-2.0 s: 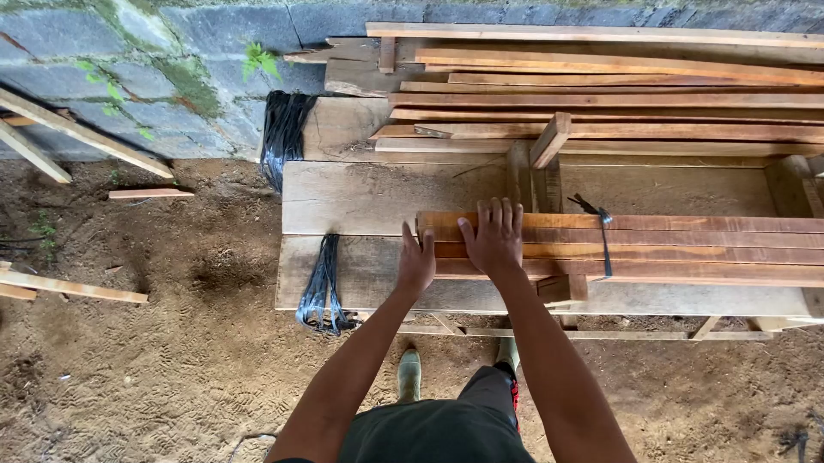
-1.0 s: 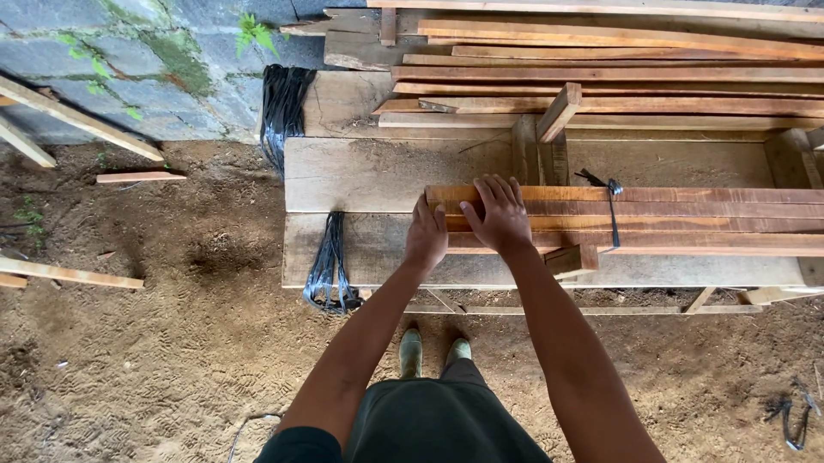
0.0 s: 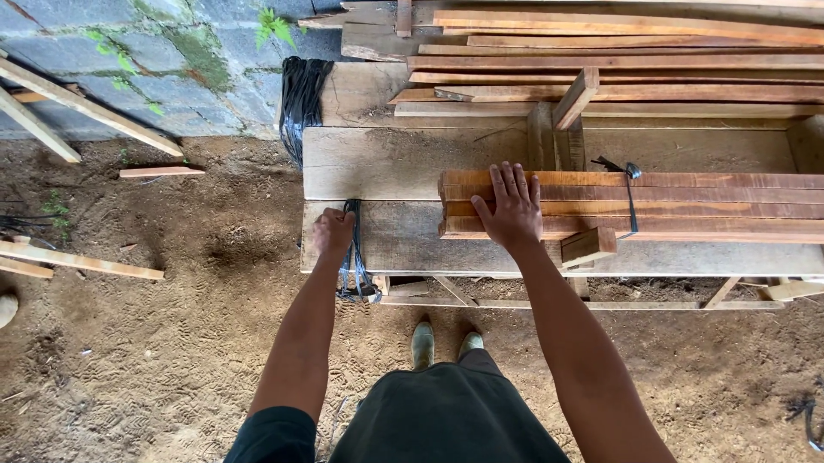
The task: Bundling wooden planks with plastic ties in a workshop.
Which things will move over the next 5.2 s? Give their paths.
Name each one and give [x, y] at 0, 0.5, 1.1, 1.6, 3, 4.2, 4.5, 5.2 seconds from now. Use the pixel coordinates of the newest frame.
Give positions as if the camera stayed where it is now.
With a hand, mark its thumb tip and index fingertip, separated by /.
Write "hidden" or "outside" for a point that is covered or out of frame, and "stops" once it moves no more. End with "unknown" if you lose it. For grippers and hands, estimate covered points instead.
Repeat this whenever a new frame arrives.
black plastic tie strip: hidden hidden [357, 231] [388, 231] [521, 179] outside outside outside
left hand: [349, 216]/[341, 219] [360, 227]/[350, 226] [363, 211]/[365, 222] [391, 205]/[398, 218] [395, 140]/[406, 147] [756, 140]/[745, 139] [794, 107]/[780, 109] [797, 91]/[801, 90]
right hand: [471, 199]/[493, 168] [472, 200]/[494, 169] [473, 200]/[494, 169] [472, 206]/[493, 172] [643, 220]/[636, 225] outside outside outside

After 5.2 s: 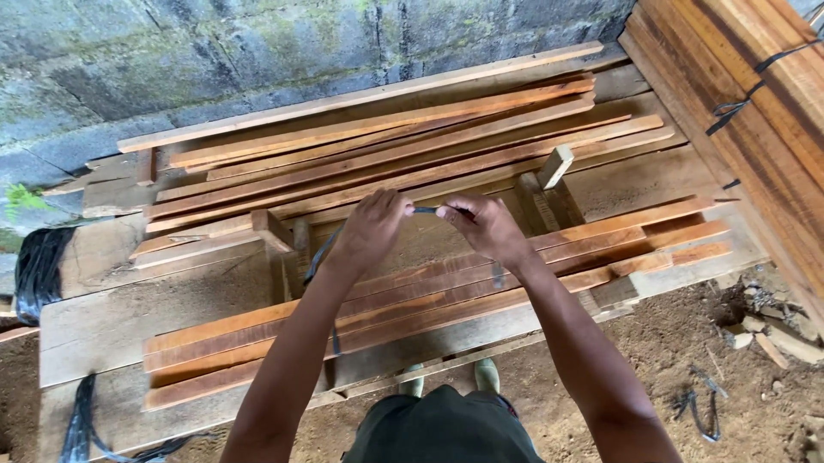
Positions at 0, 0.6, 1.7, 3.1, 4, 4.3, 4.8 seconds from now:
black plastic tie strip: [426, 210] [515, 179] [634, 197] [577, 220] [559, 225] [558, 226] [547, 214]
left hand: [403, 209]/[403, 209] [419, 197]/[412, 199] [477, 226]/[471, 215] [532, 293]/[527, 235] [527, 293]/[528, 239] [530, 294]/[530, 252] [549, 313]/[556, 308]
right hand: [444, 218]/[445, 218] [606, 171]/[603, 174] [576, 184]/[575, 189] [536, 218]/[539, 222] [530, 220]/[534, 222] [529, 222]/[532, 223] [525, 218]/[519, 221]

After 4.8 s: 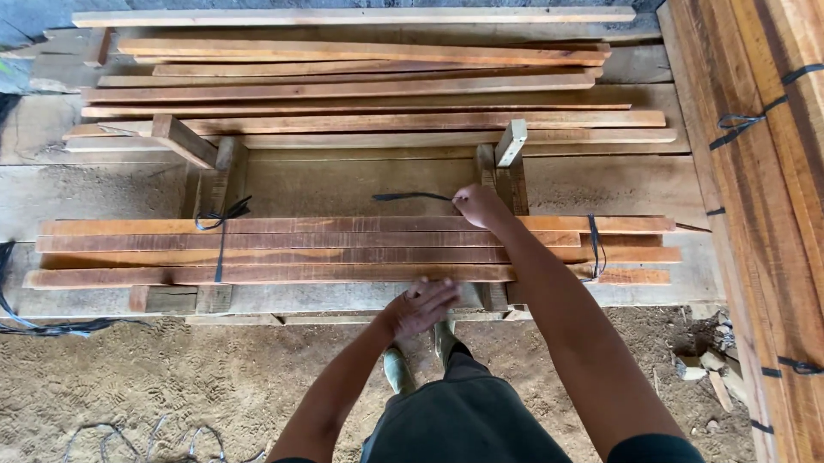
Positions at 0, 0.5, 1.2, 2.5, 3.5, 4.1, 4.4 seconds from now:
black plastic tie strip: [483, 206] [477, 206] [476, 210] [480, 250] [475, 255] [481, 223] [487, 233]
left hand: [442, 308]/[451, 305] [448, 312]/[463, 297] [457, 281]/[450, 279] [457, 293]/[471, 286] [458, 320]/[464, 318] [473, 294]/[482, 282] [478, 262]/[487, 255]
right hand: [457, 205]/[454, 206] [456, 205]/[456, 214] [461, 208]/[467, 210] [469, 225]/[473, 226] [478, 306]/[472, 302] [488, 234]/[493, 254] [488, 178]/[485, 196]

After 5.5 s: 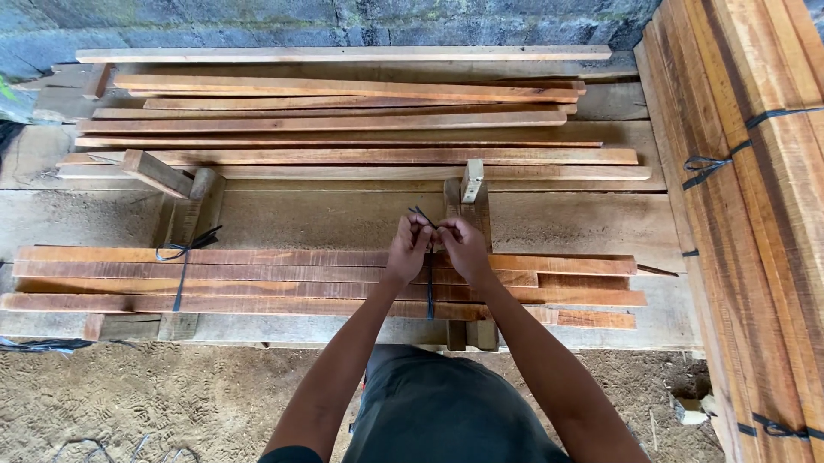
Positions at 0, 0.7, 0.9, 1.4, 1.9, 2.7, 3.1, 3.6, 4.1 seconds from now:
left hand: [425, 226]/[427, 224] [419, 235]/[420, 222] [432, 233]/[422, 225] [445, 236]/[436, 251] [449, 246]/[442, 248] [444, 247]/[443, 259] [446, 240]/[437, 265] [443, 235]/[436, 259] [444, 228]/[432, 251]
right hand: [443, 228]/[437, 225] [438, 237]/[434, 234] [443, 227]/[443, 227] [446, 224]/[444, 223] [441, 225]/[439, 228] [455, 258]/[449, 252] [459, 250]/[444, 234] stops

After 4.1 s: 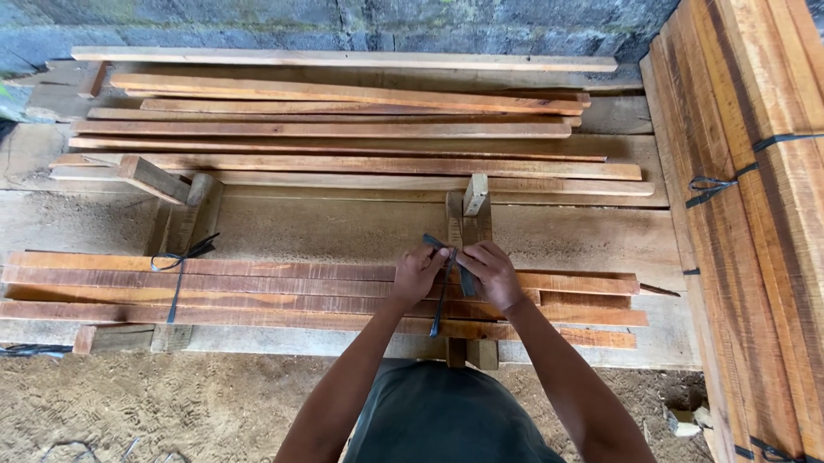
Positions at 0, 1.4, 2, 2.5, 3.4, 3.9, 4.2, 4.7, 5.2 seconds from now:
left hand: [447, 245]/[435, 267] [450, 240]/[441, 260] [446, 230]/[433, 248] [442, 232]/[423, 262] [447, 238]/[434, 262] [449, 250]/[446, 249] [443, 248]/[436, 254] [434, 266]/[419, 267] [437, 248]/[442, 255]
right hand: [467, 263]/[453, 250] [443, 255]/[444, 243] [444, 235]/[445, 242] [446, 243]/[447, 241] [443, 247]/[445, 242] [444, 254]/[443, 242] [448, 248]/[453, 249] [460, 239]/[463, 243] [449, 229]/[450, 238]

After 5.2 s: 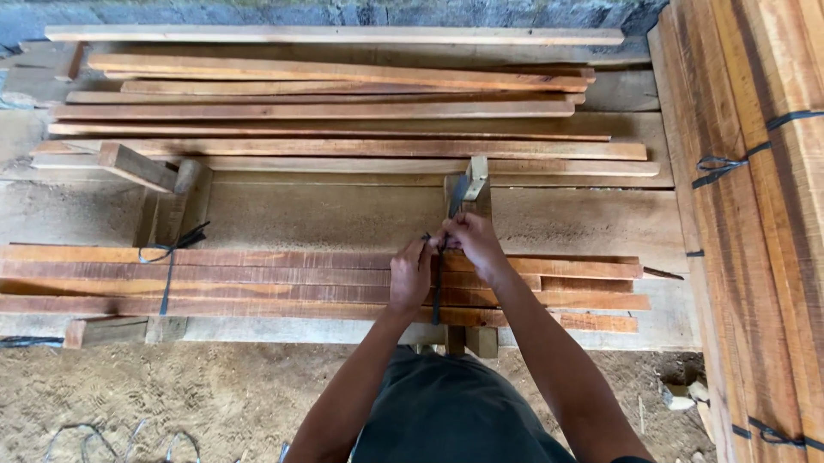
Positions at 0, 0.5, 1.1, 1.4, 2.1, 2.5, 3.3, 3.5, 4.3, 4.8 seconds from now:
black plastic tie strip: [438, 273] [433, 276] [433, 283] [430, 284] [433, 289] [435, 283] [432, 288] stops
left hand: [431, 241]/[437, 247] [412, 242]/[427, 259] [422, 260]/[436, 281] [421, 261]/[434, 277] [421, 264]/[428, 284] [421, 270]/[432, 287] [423, 260]/[433, 276] [427, 258]/[432, 279] [417, 267]/[423, 286] [428, 260]/[436, 281]
right hand: [444, 221]/[445, 230] [439, 202]/[434, 217] [413, 206]/[421, 226] [405, 223]/[414, 234] [430, 208]/[429, 227] [418, 210]/[423, 229] [412, 211]/[420, 226] [418, 206]/[422, 224] [405, 223]/[415, 238] [418, 211]/[424, 230]

